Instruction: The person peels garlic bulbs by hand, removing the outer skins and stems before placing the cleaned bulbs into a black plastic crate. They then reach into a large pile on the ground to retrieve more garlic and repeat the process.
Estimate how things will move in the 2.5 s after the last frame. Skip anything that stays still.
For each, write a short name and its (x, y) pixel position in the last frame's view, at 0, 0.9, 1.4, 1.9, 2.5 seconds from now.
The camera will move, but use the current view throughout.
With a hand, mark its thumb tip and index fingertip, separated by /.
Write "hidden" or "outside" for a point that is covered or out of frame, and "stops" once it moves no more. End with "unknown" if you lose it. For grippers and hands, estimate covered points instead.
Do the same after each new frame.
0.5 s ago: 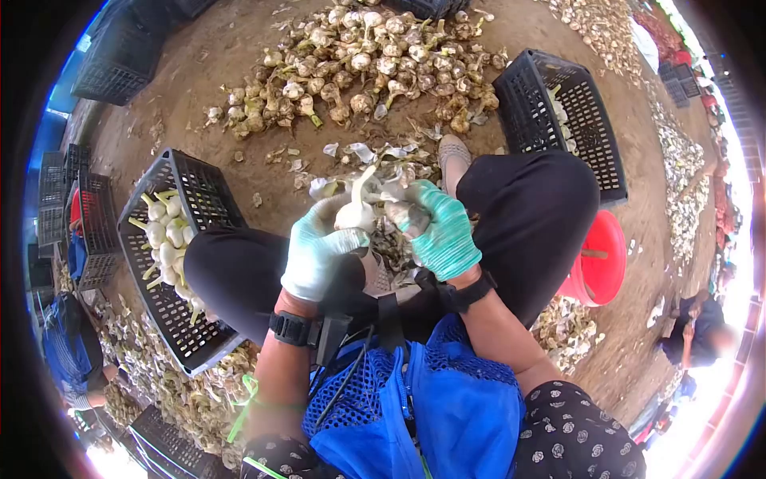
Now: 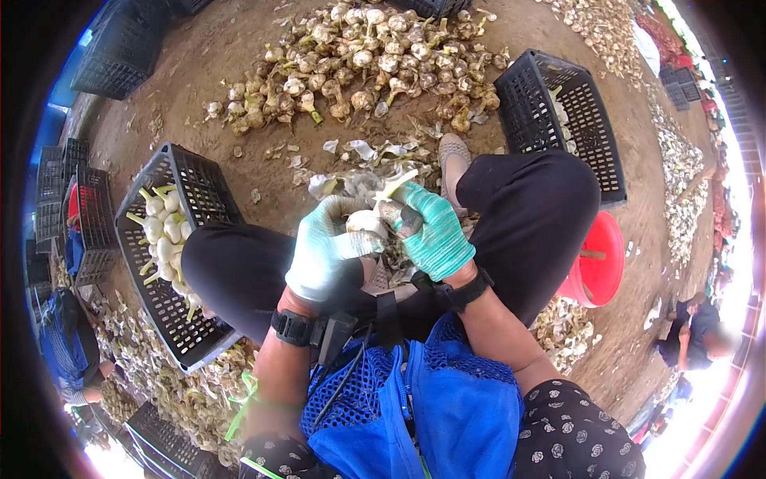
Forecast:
white garlic bulb with stem: (369, 220) (369, 222) (371, 202) (365, 206) (377, 211)
left hand: (383, 239)/(366, 208) (349, 225)/(359, 210) (369, 211)/(367, 186) (366, 221)/(362, 182) (378, 229)/(374, 193)
right hand: (391, 221)/(393, 196) (399, 215)/(394, 198) (401, 222)/(402, 202) (411, 208)/(410, 196) (395, 217)/(396, 199)

